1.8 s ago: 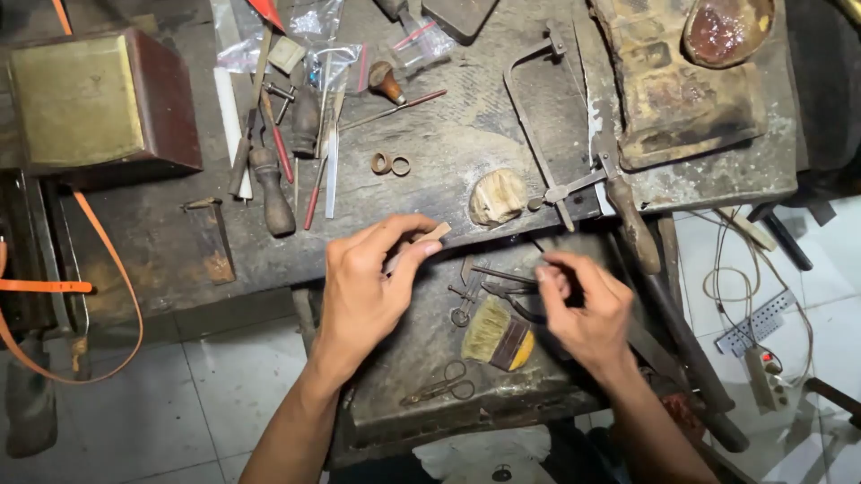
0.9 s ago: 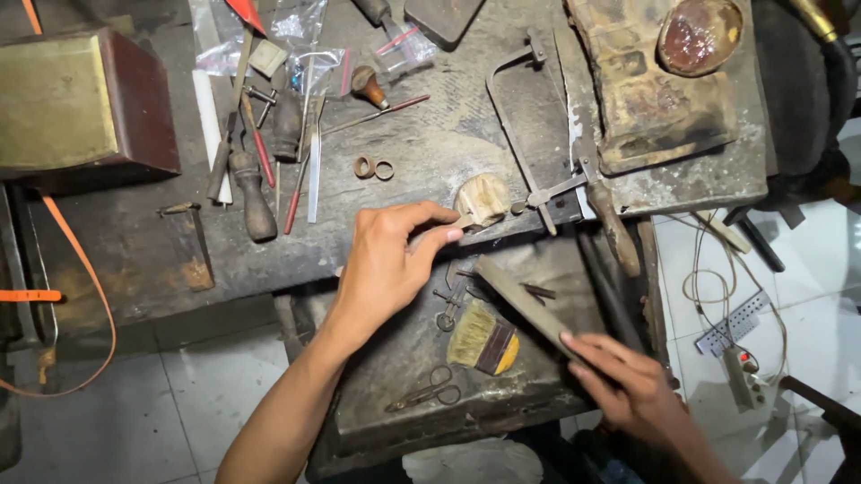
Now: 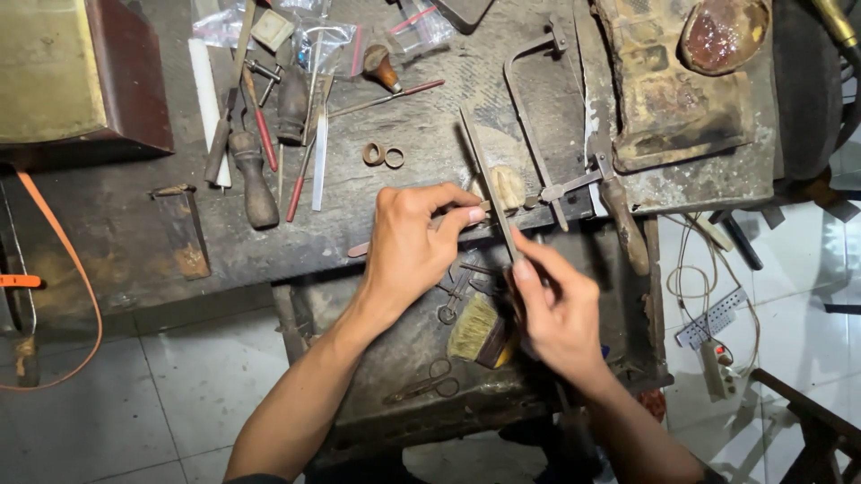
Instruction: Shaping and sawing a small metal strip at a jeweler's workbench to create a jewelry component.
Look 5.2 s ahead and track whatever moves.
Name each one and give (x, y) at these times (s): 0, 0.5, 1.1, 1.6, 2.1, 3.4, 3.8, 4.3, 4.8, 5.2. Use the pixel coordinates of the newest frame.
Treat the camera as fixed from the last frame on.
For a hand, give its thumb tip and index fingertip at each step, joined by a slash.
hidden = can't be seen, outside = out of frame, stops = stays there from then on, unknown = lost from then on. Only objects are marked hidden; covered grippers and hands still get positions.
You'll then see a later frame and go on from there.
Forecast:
large flat file with dark handle: (517, 258) (545, 312) (504, 229) (525, 299) (530, 290) (507, 236) (523, 296) (530, 303) (501, 230) (518, 301)
tapered steel ring mandrel: (554, 327) (525, 339) (479, 346) (461, 348) stops
right hand: (520, 263)/(511, 238) (561, 325)/(545, 290) (518, 222)/(500, 187) (532, 313)/(526, 276) (538, 307)/(530, 264) (518, 225)/(503, 191) (530, 311)/(521, 277) (542, 315)/(530, 280) (510, 218)/(495, 183) (525, 319)/(520, 284)

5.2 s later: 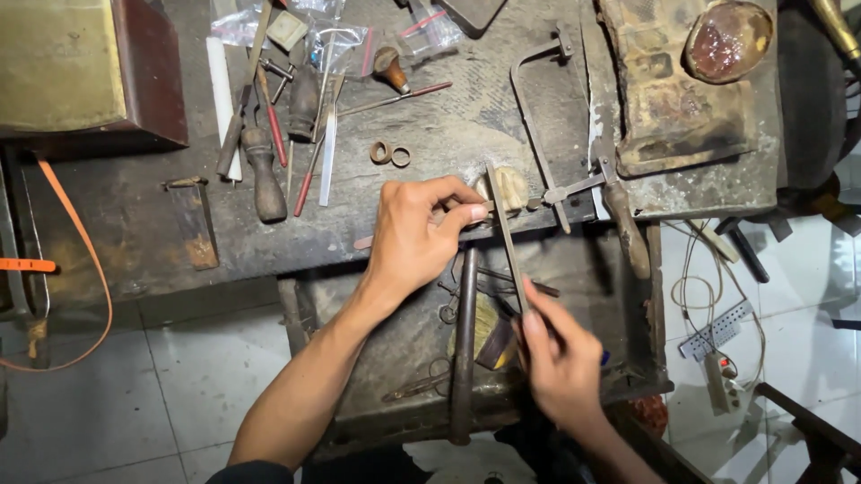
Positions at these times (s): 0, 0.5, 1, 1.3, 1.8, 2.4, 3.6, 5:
small flat copper strip: (424, 225) (425, 226) (429, 229) (426, 225) (393, 246) (363, 246) (415, 242) (422, 231)
large flat file with dark handle: (523, 301) (529, 310) (516, 248) (530, 321) (534, 279) (526, 337) (538, 329) (513, 277)
left hand: (482, 205)/(480, 209) (481, 212)/(483, 206) (483, 210)/(485, 206) (483, 207)/(481, 211) (452, 230)/(447, 231) (414, 231)/(421, 222) (460, 227)/(462, 217) (470, 208)/(475, 215)
right hand: (529, 319)/(525, 285) (543, 326)/(532, 290) (526, 250)/(515, 214) (535, 333)/(534, 296) (539, 299)/(540, 257) (511, 337)/(533, 306) (551, 376)/(549, 337) (523, 306)/(521, 272)

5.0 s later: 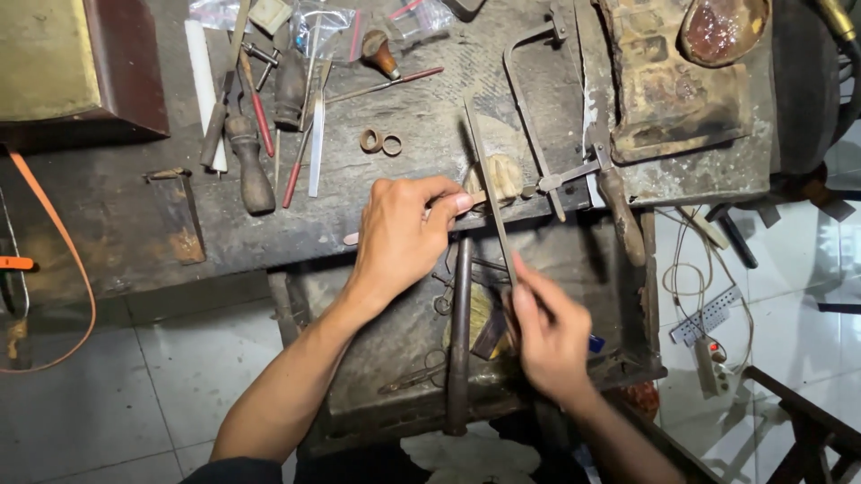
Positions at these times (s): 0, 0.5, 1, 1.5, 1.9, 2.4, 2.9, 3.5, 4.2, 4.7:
large flat file with dark handle: (509, 263) (524, 321) (501, 202) (526, 329) (492, 203) (527, 327) (506, 228) (491, 198) (496, 207) (522, 331)
right hand: (519, 293)/(516, 259) (538, 350)/(529, 318) (525, 226)/(513, 191) (537, 363)/(531, 329) (504, 223)/(494, 192) (539, 364)/(536, 333) (515, 264)/(513, 223) (498, 211)/(491, 178) (510, 226)/(500, 195) (535, 363)/(532, 331)

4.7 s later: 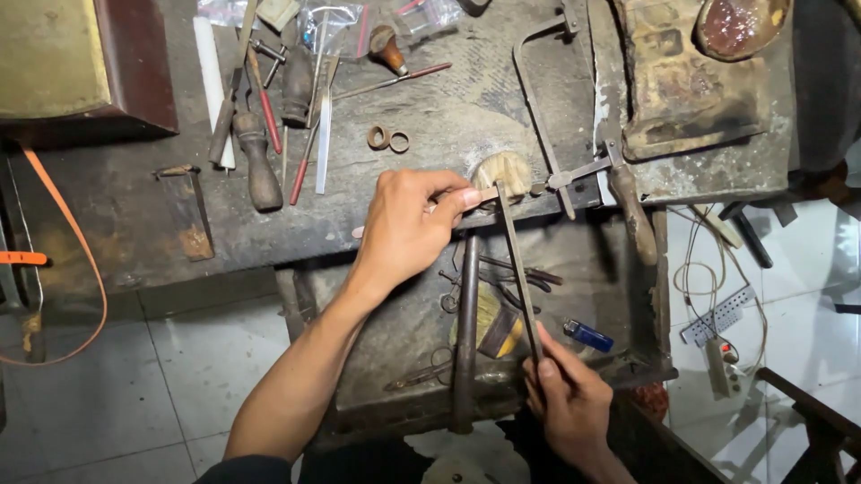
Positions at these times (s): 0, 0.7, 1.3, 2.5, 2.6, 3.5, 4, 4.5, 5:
large flat file with dark handle: (533, 329) (527, 307) (515, 236) (506, 204) (504, 193) (520, 267) (502, 184) (543, 308) (554, 294)
right hand: (545, 362)/(542, 329) (544, 344)/(538, 307) (536, 266)/(528, 227) (524, 220)/(514, 186) (524, 214)/(514, 175) (526, 307)/(525, 269) (519, 214)/(510, 177) (538, 338)/(552, 313) (567, 332)/(562, 287)

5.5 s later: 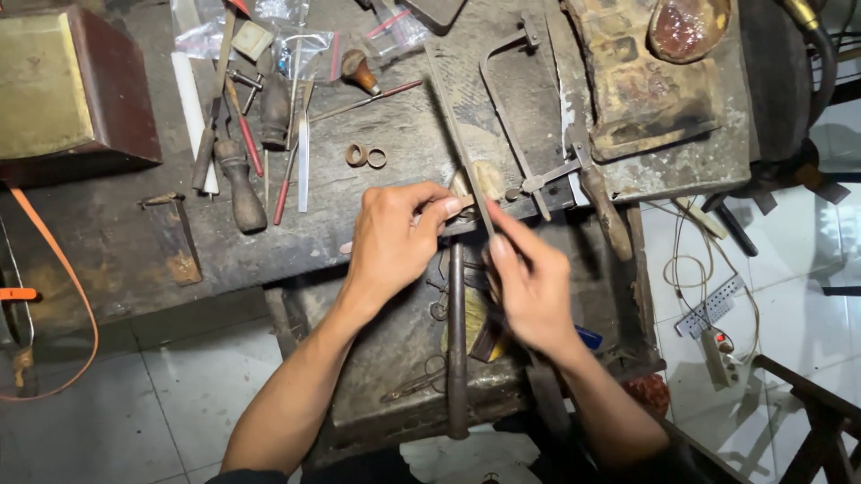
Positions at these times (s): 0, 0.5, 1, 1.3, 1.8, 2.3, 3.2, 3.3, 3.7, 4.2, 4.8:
large flat file with dark handle: (487, 226) (544, 270) (530, 323) (525, 323) (483, 218) (526, 322) (509, 297) (488, 239) (517, 305) (480, 214) (477, 204)
right hand: (497, 244)/(488, 208) (552, 302)/(550, 263) (547, 354)/(537, 313) (543, 350)/(533, 313) (492, 236)/(482, 203) (548, 348)/(537, 308) (516, 319)/(513, 282) (501, 256)/(491, 224) (535, 329)/(521, 293) (497, 226)/(485, 191) (485, 214)/(478, 177)

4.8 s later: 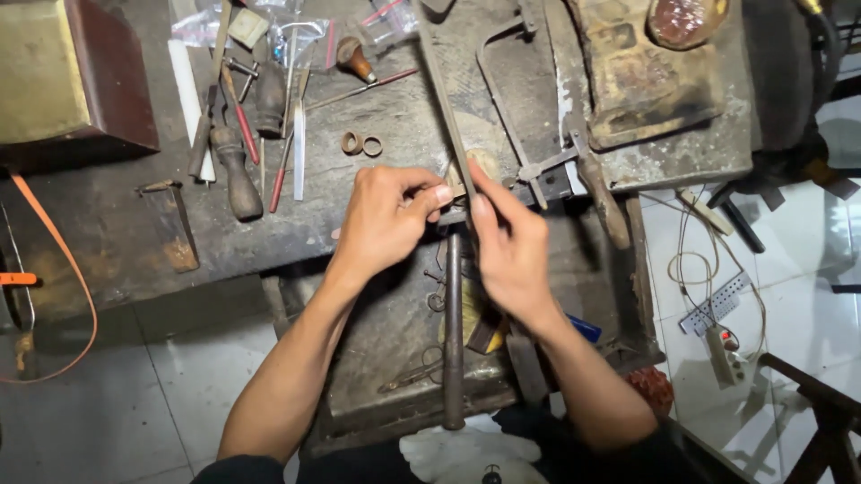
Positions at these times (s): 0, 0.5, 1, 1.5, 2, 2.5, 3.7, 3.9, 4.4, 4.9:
small flat copper strip: (401, 211) (407, 217) (405, 220) (405, 218) (401, 214) (395, 216) (395, 263) (394, 269) (393, 270) (452, 283)
large flat file with dark handle: (470, 191) (517, 291) (507, 275) (522, 275) (475, 210) (540, 274) (570, 326) (587, 316) stops
left hand: (448, 188)/(447, 209) (444, 190)/(453, 195) (446, 190)/(453, 193) (447, 189)/(451, 188) (445, 190)/(451, 192) (451, 204)/(447, 189) (395, 243)/(396, 224) (395, 248)/(396, 229) (391, 249)/(365, 202) (428, 261)/(419, 238)
right hand: (477, 201)/(471, 164) (510, 318)/(523, 294) (502, 302)/(514, 276) (535, 306)/(530, 261) (497, 219)/(478, 183) (552, 308)/(547, 264) (560, 335)/(572, 309) (579, 324)/(584, 303) (566, 291)/(577, 267) (449, 288)/(455, 258)

